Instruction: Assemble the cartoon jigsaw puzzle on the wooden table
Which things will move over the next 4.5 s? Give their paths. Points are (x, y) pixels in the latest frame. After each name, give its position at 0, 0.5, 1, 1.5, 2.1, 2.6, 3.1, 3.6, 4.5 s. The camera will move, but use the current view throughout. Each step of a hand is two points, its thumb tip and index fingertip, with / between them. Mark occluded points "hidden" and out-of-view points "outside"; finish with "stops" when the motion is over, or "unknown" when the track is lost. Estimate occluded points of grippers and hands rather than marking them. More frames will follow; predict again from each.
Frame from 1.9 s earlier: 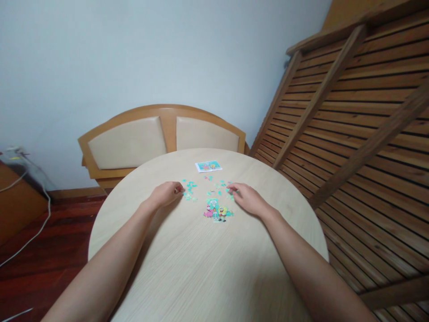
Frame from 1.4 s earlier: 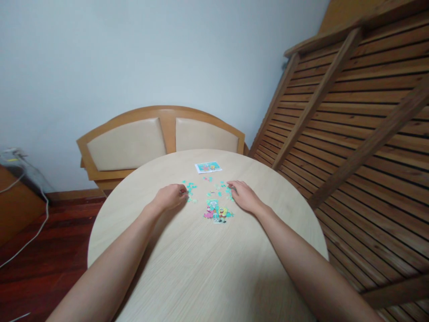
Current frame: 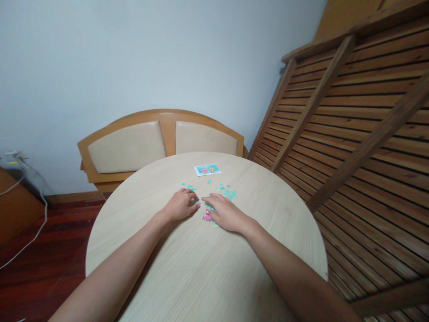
pink and teal puzzle piece: (198, 202) (202, 207) (201, 208) (202, 208) (204, 209) stops
left hand: (200, 205)/(198, 202) (200, 206)/(201, 207) (202, 210)/(201, 207) (201, 211)/(202, 207) (205, 207)/(206, 208) (207, 211)/(207, 212) (204, 209)/(207, 211) (204, 208)/(206, 209) (205, 215)/(207, 212)
right hand: (210, 211)/(201, 200) (217, 217)/(210, 213) (219, 214)/(212, 212) (216, 214)/(210, 212) (216, 214)/(209, 212) (215, 215)/(208, 213) (215, 215)/(208, 212) (216, 215)/(209, 213) (218, 210)/(211, 204)

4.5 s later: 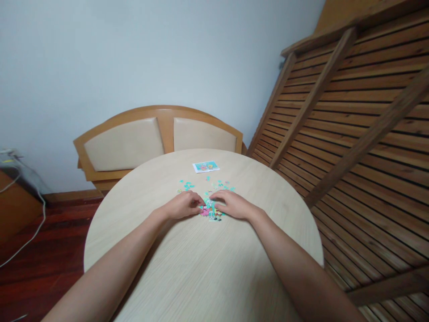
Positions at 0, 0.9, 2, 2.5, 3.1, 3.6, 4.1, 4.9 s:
pink-patterned puzzle piece: (227, 182) hidden (233, 195) (230, 199) (211, 199) (207, 201) stops
left hand: (202, 210)/(204, 208) (203, 212)/(206, 209) (204, 213)/(207, 210) (205, 211)/(207, 210) (210, 203)/(211, 205) stops
right hand: (216, 206)/(208, 200) (233, 187)/(234, 180) (232, 202)/(232, 199) (231, 205)/(228, 201) (213, 203)/(210, 198) (211, 201)/(206, 193) (211, 212)/(205, 201) (210, 212)/(205, 201)

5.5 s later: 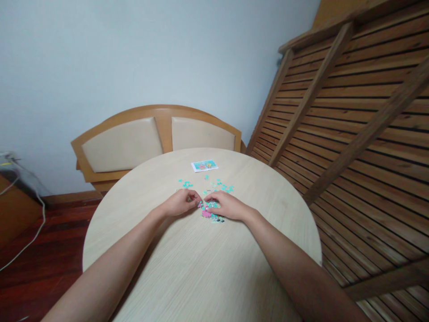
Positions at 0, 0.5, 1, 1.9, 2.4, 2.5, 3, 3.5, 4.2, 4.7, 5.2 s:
small teal puzzle piece: hidden hidden hidden hidden hidden hidden hidden (195, 187) (200, 194) (200, 197) (203, 196)
left hand: (198, 204)/(201, 205) (199, 206)/(198, 208) (197, 209)/(195, 212) (199, 211)/(201, 211) (199, 211)/(201, 214) (198, 211)/(200, 214) (195, 209)/(196, 211) (193, 206)/(193, 209) (197, 195)/(198, 196) (197, 199)/(200, 197) (202, 197)/(202, 190)
right hand: (208, 211)/(203, 203) (208, 211)/(204, 203) (208, 211)/(205, 204) (208, 211)/(204, 205) (208, 211)/(204, 204) (207, 210)/(204, 204) (203, 185)/(202, 178) (203, 189)/(193, 185) (210, 208)/(205, 192) (209, 208)/(204, 198) (205, 199)/(202, 192)

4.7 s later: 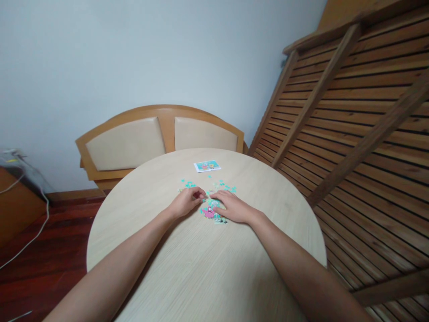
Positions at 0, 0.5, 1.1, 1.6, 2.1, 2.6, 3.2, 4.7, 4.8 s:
right hand: (213, 209)/(209, 199) (210, 199)/(207, 193) (211, 198)/(208, 192) (211, 199)/(207, 191) (211, 199)/(208, 192) (214, 201)/(209, 192) (214, 204)/(208, 196) (212, 207)/(207, 206) (212, 207)/(208, 207)

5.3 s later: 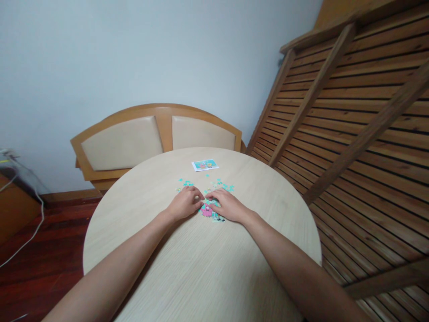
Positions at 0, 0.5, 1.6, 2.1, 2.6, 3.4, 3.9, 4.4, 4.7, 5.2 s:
partly assembled cartoon puzzle: (214, 212) (214, 212) (218, 204) stops
pale multicolored puzzle piece: hidden hidden hidden hidden (233, 193) (233, 194) (234, 196) (230, 199) (226, 197) (211, 208)
left hand: (202, 203)/(204, 201) (206, 202)/(208, 200) (212, 209)/(215, 205) (209, 208)/(213, 200) (207, 209)/(210, 198) (205, 207)/(210, 203) stops
right hand: (208, 205)/(204, 198) (215, 199)/(210, 188) (230, 196)/(227, 195) (234, 198)/(232, 193) (237, 192)/(236, 191) (235, 195)/(233, 193) (236, 196)/(236, 197) (233, 200)/(232, 198) (230, 200)/(223, 196) (211, 209)/(205, 205)

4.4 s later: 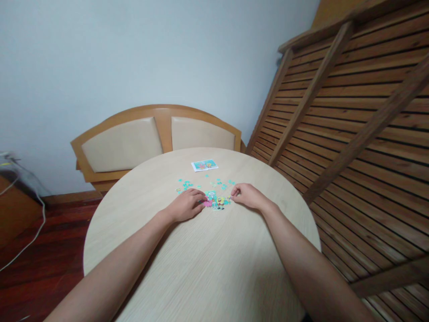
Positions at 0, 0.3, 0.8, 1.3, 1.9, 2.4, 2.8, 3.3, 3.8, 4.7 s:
pale multicolored puzzle piece: (230, 198) (226, 196) (211, 207) (208, 208) stops
left hand: (206, 205)/(210, 202) (204, 206)/(210, 202) (204, 204)/(210, 202) (204, 205)/(209, 202) (207, 204)/(210, 202) (207, 205)/(209, 201) (176, 187)/(177, 188) (177, 190)/(178, 191) (176, 191)/(175, 191) (180, 189)/(182, 191)
right hand: (233, 199)/(232, 197) (230, 199)/(223, 195) (211, 208)/(205, 205) (209, 212)/(207, 206) (219, 201)/(215, 198) (218, 205)/(215, 200) stops

